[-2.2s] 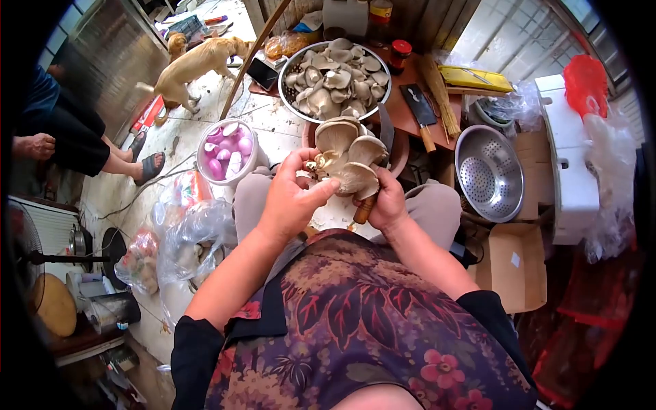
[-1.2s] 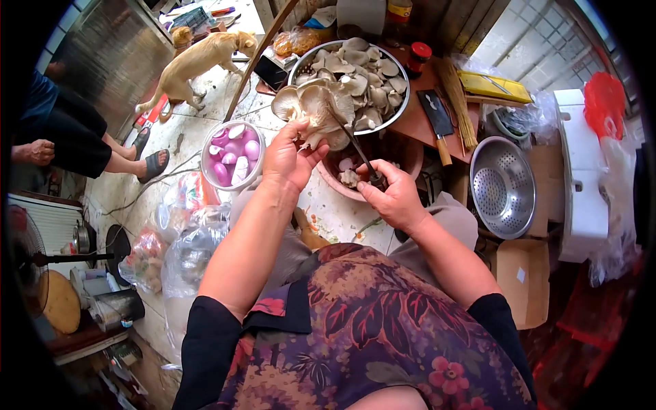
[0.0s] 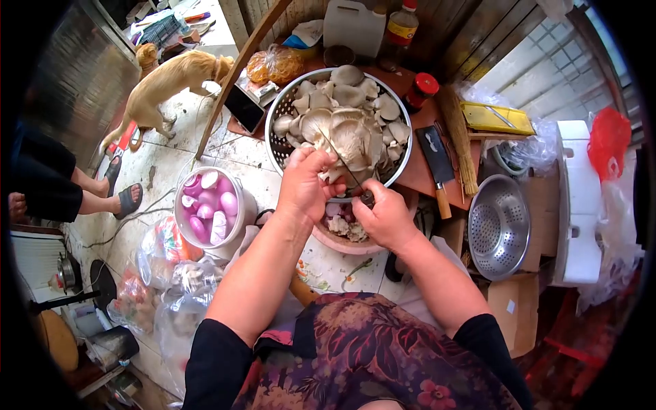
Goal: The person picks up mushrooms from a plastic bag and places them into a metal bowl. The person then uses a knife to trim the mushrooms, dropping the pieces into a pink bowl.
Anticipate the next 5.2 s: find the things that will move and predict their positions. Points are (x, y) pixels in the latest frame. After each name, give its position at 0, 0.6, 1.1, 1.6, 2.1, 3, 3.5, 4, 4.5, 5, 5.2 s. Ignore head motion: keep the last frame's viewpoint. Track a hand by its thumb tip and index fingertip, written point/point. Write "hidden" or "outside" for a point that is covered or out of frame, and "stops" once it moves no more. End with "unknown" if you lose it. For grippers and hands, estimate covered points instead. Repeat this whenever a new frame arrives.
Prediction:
oyster mushroom cluster: (336, 141) (320, 123) (305, 114) (336, 124) (293, 99) (321, 109) (321, 110) (320, 114) (322, 117) (332, 127) (333, 129)
curved knife with wooden handle: (346, 167) (341, 167) (358, 179) (395, 114) (413, 115) (349, 150) (356, 153) (358, 158) (356, 161) stops
left hand: (329, 153)/(327, 151) (302, 134)/(306, 135) (289, 128)/(291, 128) (324, 145)/(314, 133) (273, 123)/(280, 115) (310, 134)/(305, 119) (307, 134)/(303, 120) (305, 138)/(302, 124) (307, 139)/(304, 124) (318, 149)/(315, 136) (313, 146)/(313, 134)
right hand: (354, 201)/(358, 194) (353, 197)/(358, 188) (367, 206)/(370, 200) (362, 155)/(373, 133) (377, 147)/(383, 137) (362, 186)/(362, 172) (368, 187)/(366, 178) (370, 196)/(367, 188) (368, 197)/(365, 189) (365, 190)/(365, 183) (364, 187)/(363, 180)

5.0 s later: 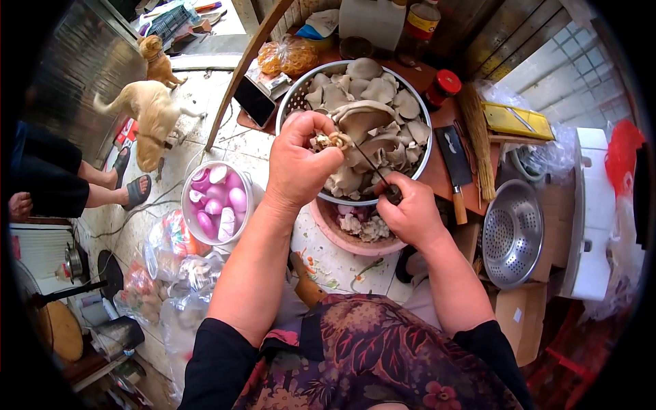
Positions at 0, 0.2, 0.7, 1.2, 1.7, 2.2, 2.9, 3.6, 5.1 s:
oyster mushroom cluster: (348, 128) (349, 130) (329, 108) (333, 108) (339, 104) (357, 111) (350, 112) (331, 104) (323, 98)
curved knife with wooden handle: (373, 167) (369, 164) (380, 162) (388, 140) (372, 150) (378, 150) (368, 157) (366, 155) (368, 147)
left hand: (332, 152)/(329, 137) (327, 148)/(327, 135) (317, 129)/(310, 119) (321, 129)/(312, 116) (306, 118)/(313, 110) (338, 120)/(339, 116) (333, 136)/(333, 128) (328, 123)/(313, 109) (308, 119)/(313, 108)
right hand: (382, 198)/(382, 189) (380, 194)/(380, 186) (381, 188)/(383, 178) (384, 182)/(385, 176) (373, 195)/(376, 186) (379, 196)/(379, 191) (374, 201)/(374, 195) (375, 206)/(372, 201) (375, 189)/(375, 182)

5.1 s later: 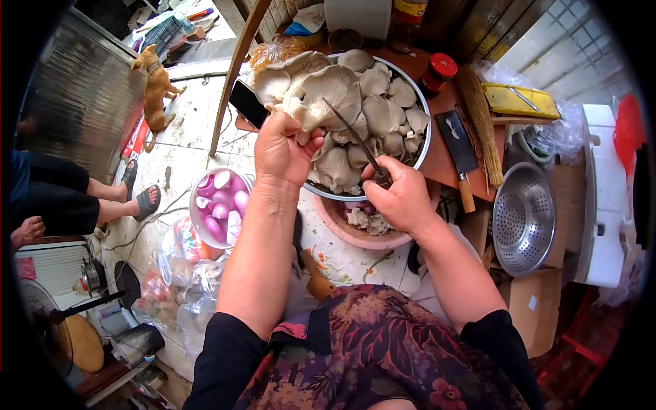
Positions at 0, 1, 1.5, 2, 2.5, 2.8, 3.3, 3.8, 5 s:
oyster mushroom cluster: (308, 96) (352, 111) (323, 101) (328, 102) (340, 107) (312, 99) (292, 95) (321, 96) (329, 96)
curved knife with wooden handle: (360, 141) (368, 137) (360, 155) (422, 110) (417, 91) (417, 97) (421, 107) (367, 132) (372, 146)
left hand: (294, 119)/(300, 108) (330, 128)/(340, 126) (297, 118)/(307, 109) (322, 132)/(317, 109) (339, 140)/(328, 117) (322, 128)/(312, 109) (278, 122)/(286, 103) (292, 124)/(315, 104) (312, 127)/(324, 110)
right hand: (370, 184)/(370, 176) (375, 189)/(373, 183) (372, 196)/(371, 189) (396, 149)/(401, 135) (393, 129)/(400, 125) (391, 133)/(398, 131) (396, 113)/(398, 112) (372, 179)/(371, 169) (366, 189)/(362, 187)

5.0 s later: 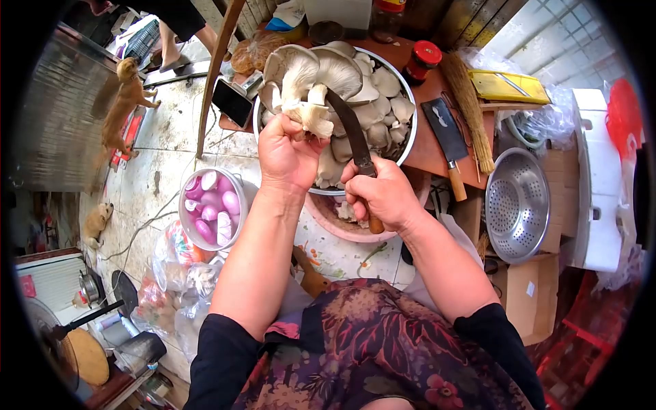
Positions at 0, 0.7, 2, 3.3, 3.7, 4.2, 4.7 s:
oyster mushroom cluster: (308, 89) (307, 87) (294, 94) (298, 103) (295, 101) (316, 122) (316, 109)
curved knife with wooden handle: (355, 138) (353, 139) (344, 140) (339, 134) (344, 120) (348, 130) (355, 116)
left hand: (292, 122)/(303, 104) (289, 120)/(299, 96) (287, 118)/(298, 101) (307, 132)/(290, 113) (301, 125)/(291, 103) (322, 141)/(296, 99) (316, 136)/(294, 108)
right hand: (351, 183)/(346, 180) (348, 185)/(346, 182) (343, 180)/(340, 177) (356, 179)/(355, 170) (358, 172)/(357, 165) (365, 175)/(363, 168) (368, 173)/(369, 168)

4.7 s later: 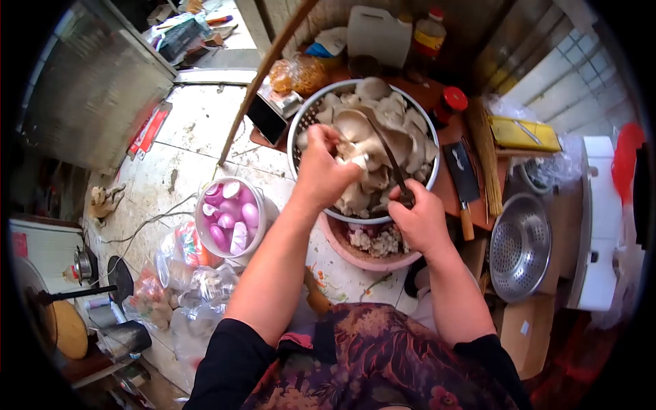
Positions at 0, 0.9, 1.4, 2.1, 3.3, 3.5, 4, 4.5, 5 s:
oyster mushroom cluster: (355, 141) (346, 138) (353, 142) (357, 150) (350, 154) (359, 167) (344, 153) (348, 151) (322, 145)
curved knife with wooden handle: (388, 154) (387, 159) (388, 167) (391, 165) (387, 164) (385, 163) (384, 168) (381, 171) (367, 179)
left hand: (351, 166)/(334, 138) (350, 162)/(345, 129) (344, 155)/(339, 132) (356, 158)/(335, 125) (344, 162)/(341, 140) (353, 174)/(353, 152) (330, 152)/(330, 140) (332, 152)/(335, 142) (309, 147)/(309, 137)
right hand: (394, 207)/(395, 202) (380, 203)/(384, 199) (382, 207)/(386, 204) (385, 209)/(387, 198) (389, 203)/(392, 196) (391, 198)/(394, 190) (391, 203)/(393, 197) (389, 201)/(388, 198) (374, 213)/(373, 213)

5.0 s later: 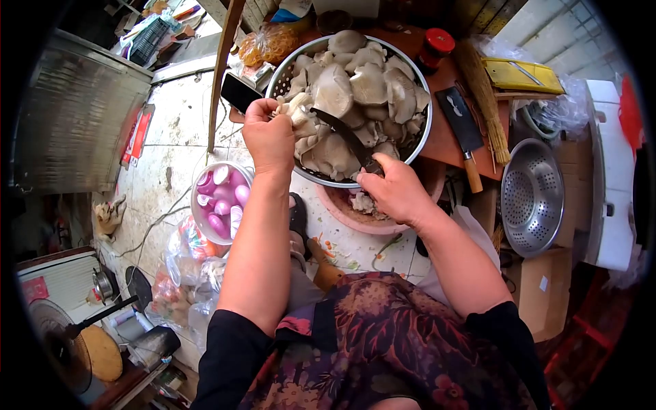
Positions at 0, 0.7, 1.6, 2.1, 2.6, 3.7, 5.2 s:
oyster mushroom cluster: (295, 111) (320, 156) hidden hidden hidden hidden hidden
curved knife with wooden handle: (351, 138) (361, 124) (435, 128) (411, 127) (402, 131) (394, 136) (418, 153)
metal colander of mushrooms: (348, 109) (348, 109) (348, 109) (348, 109) (348, 110) (373, 115) (400, 117)
left hand: (282, 115)/(279, 105) (308, 142)/(312, 130) (364, 199)/(363, 191) (347, 126)/(320, 92) (291, 120)/(272, 110) (398, 190)/(399, 183) (418, 205)/(412, 198)
right hand: (363, 176)/(364, 175) (368, 162)/(376, 157) (424, 178)/(428, 169) (405, 183)/(411, 173) (401, 187)/(407, 173) (393, 194)/(397, 180) (415, 208)/(421, 194)

